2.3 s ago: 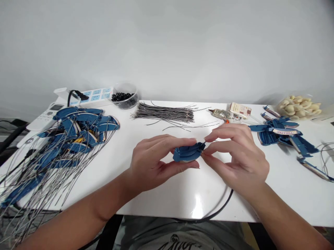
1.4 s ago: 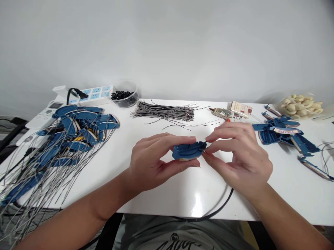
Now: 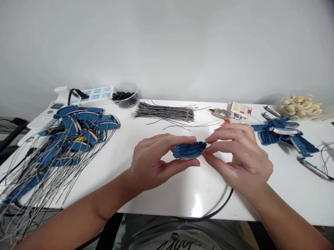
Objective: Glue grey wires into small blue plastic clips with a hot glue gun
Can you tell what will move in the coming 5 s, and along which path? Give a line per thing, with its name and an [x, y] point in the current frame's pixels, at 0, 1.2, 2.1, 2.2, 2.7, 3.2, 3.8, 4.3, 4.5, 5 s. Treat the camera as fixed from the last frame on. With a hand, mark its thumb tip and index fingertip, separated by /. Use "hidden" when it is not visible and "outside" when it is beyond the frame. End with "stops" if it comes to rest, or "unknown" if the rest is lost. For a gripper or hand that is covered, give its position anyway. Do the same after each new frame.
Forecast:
blue plastic clip with attached wires: [189, 150] [190, 150] [180, 130] [177, 128] [180, 137] [180, 134] [181, 132] [185, 133] stops
white hot glue gun: [225, 115] [225, 115] [225, 115] [225, 115] [229, 120] [221, 119] [217, 129] [214, 131] stops
left hand: [200, 167]/[198, 143] [200, 168]/[200, 143] [180, 132]/[187, 124] [175, 125]/[184, 123] [179, 127]/[190, 135] [177, 125]/[189, 133] [179, 124]/[188, 132] [184, 128]/[190, 134] [185, 129]/[190, 135] [186, 130]/[188, 137]
right hand: [206, 147]/[207, 152] [207, 146]/[209, 153] [221, 135]/[227, 126] [236, 119]/[237, 121] [224, 122]/[237, 135] [215, 131]/[218, 137] [210, 140]/[202, 139] [205, 139]/[202, 139] stops

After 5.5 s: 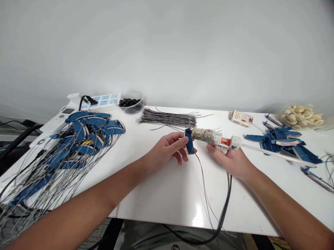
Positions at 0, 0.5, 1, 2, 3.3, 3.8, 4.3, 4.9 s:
blue plastic clip with attached wires: [189, 142] [189, 141] [189, 140] [189, 141] [187, 142] [185, 142] [195, 165] [195, 169]
white hot glue gun: [217, 140] [217, 140] [217, 139] [218, 139] [220, 137] [238, 127] stops
left hand: [189, 138]/[191, 144] [189, 137]/[190, 144] [189, 137]/[191, 143] [189, 138]/[192, 142] [189, 137]/[191, 142] [187, 135]/[190, 143] [199, 159]/[200, 167] [199, 163]/[202, 172]
right hand: [208, 146]/[202, 141] [208, 146]/[202, 141] [208, 145]/[202, 142] [211, 146]/[208, 149] [212, 145]/[211, 151] [233, 128]/[229, 136] [205, 128]/[206, 128] [179, 125]/[181, 130]

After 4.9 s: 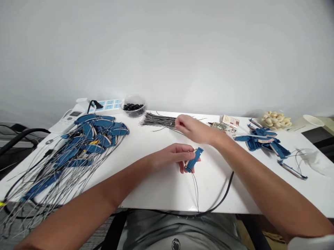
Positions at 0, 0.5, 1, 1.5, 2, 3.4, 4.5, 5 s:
blue plastic clip with attached wires: [194, 160] [192, 147] [192, 146] [193, 148] [194, 149] [191, 146] [191, 145] [190, 143]
thin grey wire: hidden [212, 127] [198, 136] [197, 139] [197, 140] [196, 139] [196, 140] hidden
left hand: [197, 154]/[199, 163] [190, 141]/[196, 147] [192, 140]/[195, 147] [195, 143]/[196, 150] [196, 146]/[195, 151] [196, 146]/[192, 147] [195, 149]/[192, 149] [192, 145]/[190, 154]
right hand: [179, 126]/[181, 129] [215, 129]/[215, 133] [201, 139]/[202, 142] [200, 141]/[203, 145] [199, 142]/[202, 146] [199, 142]/[200, 145] [197, 141]/[197, 146] [195, 145]/[196, 148]

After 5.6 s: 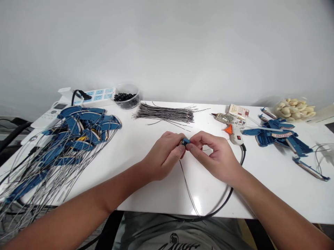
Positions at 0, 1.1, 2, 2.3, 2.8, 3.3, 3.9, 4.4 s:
blue plastic clip with attached wires: [185, 142] [185, 142] [180, 149] [180, 149] stops
thin grey wire: hidden [206, 149] [190, 141] [190, 142] [190, 143] [191, 143] [214, 182] [219, 174]
left hand: [184, 146]/[183, 157] [186, 146]/[184, 152] [182, 135]/[187, 154] [182, 134]/[188, 154] [185, 134]/[186, 156] stops
right hand: [189, 147]/[191, 151] [191, 146]/[193, 149] [191, 142]/[192, 147] [192, 144]/[193, 149] [192, 145]/[193, 150] [192, 146]/[194, 151] [193, 140]/[195, 156] [193, 141]/[200, 152]

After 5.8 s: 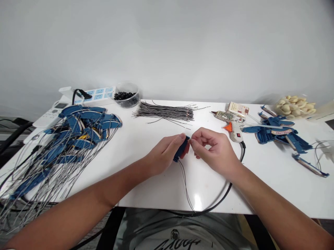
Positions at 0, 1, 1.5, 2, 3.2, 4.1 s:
blue plastic clip with attached wires: [181, 149] [181, 149] [181, 149] [181, 150] [185, 141] [183, 138]
left hand: [185, 135]/[187, 155] [184, 135]/[185, 156] [185, 135]/[185, 156] [186, 136]/[184, 156] [186, 141]/[180, 154] [187, 142]/[176, 150]

